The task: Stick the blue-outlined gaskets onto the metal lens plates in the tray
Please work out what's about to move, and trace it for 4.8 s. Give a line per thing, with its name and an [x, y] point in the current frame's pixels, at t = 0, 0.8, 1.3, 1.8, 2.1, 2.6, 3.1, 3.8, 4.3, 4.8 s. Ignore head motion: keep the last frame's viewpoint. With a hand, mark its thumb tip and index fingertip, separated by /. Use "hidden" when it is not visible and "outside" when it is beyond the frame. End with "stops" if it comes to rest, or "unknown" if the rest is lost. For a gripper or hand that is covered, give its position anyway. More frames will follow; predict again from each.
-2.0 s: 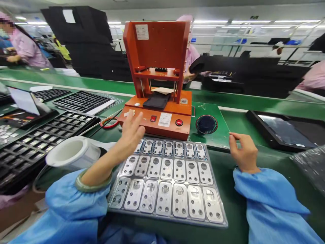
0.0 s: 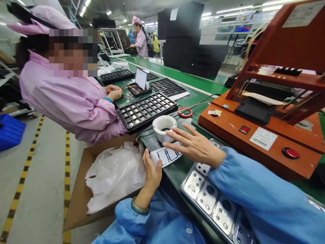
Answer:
white backing strip of gaskets on a roll: [167, 155] [158, 156] [162, 154] [163, 152] [162, 152] [159, 154] [161, 150] stops
blue-outlined gasket: hidden [148, 160] [148, 161] [148, 160] [147, 160] [149, 157] [201, 159] [214, 157] [212, 153] [210, 158]
left hand: [159, 159]/[148, 148] [141, 162]/[142, 154] [146, 162]/[147, 159] [142, 160]/[141, 156] [143, 160]/[143, 159] [141, 159]/[141, 156] [195, 155]/[194, 152] [208, 153]/[207, 151] [206, 153]/[205, 157] [203, 157]/[204, 159]
right hand: [181, 147]/[167, 142] [164, 146]/[160, 138] [157, 167]/[152, 159] [158, 164]/[154, 157] [158, 163]/[154, 157] [163, 152]/[159, 147] [209, 166]/[205, 161] [219, 158]/[219, 165] [224, 157]/[217, 152] [215, 163]/[215, 168]

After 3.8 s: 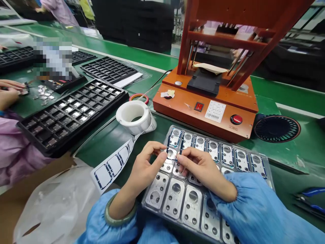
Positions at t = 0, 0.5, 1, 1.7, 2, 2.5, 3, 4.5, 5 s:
left hand: [164, 153]/[165, 149] [162, 155]/[162, 159] [162, 158]/[162, 160] [160, 161]/[161, 163] [160, 162]/[161, 164] [160, 162]/[161, 165] [160, 162]/[161, 164] [162, 163]/[162, 165] [163, 165]/[162, 166]
right hand: [176, 157]/[179, 162] [182, 151]/[176, 145] [175, 161]/[176, 167] [172, 167]/[172, 173] [172, 168]/[173, 174] [172, 169]/[174, 175] [172, 168]/[173, 174] [172, 169]/[175, 176] [170, 169]/[176, 174]

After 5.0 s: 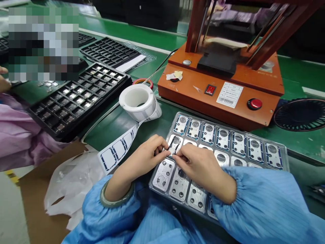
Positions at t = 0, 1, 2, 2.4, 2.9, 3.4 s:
blue-outlined gasket: [174, 145] [171, 147] [173, 157] [176, 158] stops
metal lens plate: [174, 145] [171, 147] [173, 156] [176, 158] stops
left hand: [169, 152]/[167, 152] [166, 154]/[165, 153] [170, 171]/[164, 168] [171, 174]/[167, 172] [172, 173]/[157, 161] [172, 171]/[159, 157]
right hand: [176, 156]/[182, 161] [177, 155]/[179, 160] [179, 173]/[189, 181] [179, 172]/[190, 181] stops

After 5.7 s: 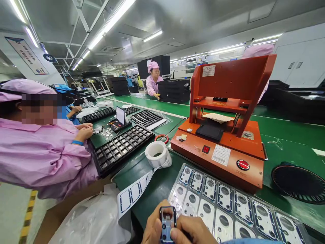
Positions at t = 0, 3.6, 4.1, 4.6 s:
blue-outlined gasket: [168, 224] [170, 212] stops
metal lens plate: [168, 224] [170, 212] stops

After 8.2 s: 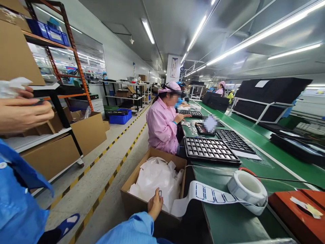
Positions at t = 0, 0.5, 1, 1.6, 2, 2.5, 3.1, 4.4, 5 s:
blue-outlined gasket: [160, 195] [164, 188] [241, 237] outside outside outside outside outside outside
metal lens plate: [160, 195] [164, 188] [241, 237] outside outside outside outside outside outside
left hand: [162, 197]/[159, 190] [170, 186]/[169, 185] outside/[253, 237] outside outside outside outside outside outside

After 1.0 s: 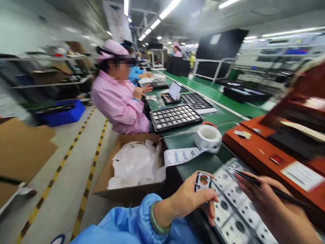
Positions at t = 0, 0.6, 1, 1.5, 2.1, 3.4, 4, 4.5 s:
blue-outlined gasket: [203, 187] [222, 203] [222, 203] [222, 205] [221, 205] [222, 212] [224, 211] [226, 212]
metal lens plate: [203, 187] [222, 203] [222, 203] [222, 205] [221, 205] [222, 212] [224, 211] [226, 212]
black tweezers: hidden [263, 196] [260, 197] [260, 198] [263, 200] [260, 204] [258, 199] [260, 200]
left hand: [215, 192]/[212, 180] [238, 206]/[231, 210] [239, 208]/[232, 209] [236, 210]/[231, 213] [236, 209]/[231, 213] [222, 196]/[234, 215] [221, 195]/[231, 209] [224, 198]/[232, 204]

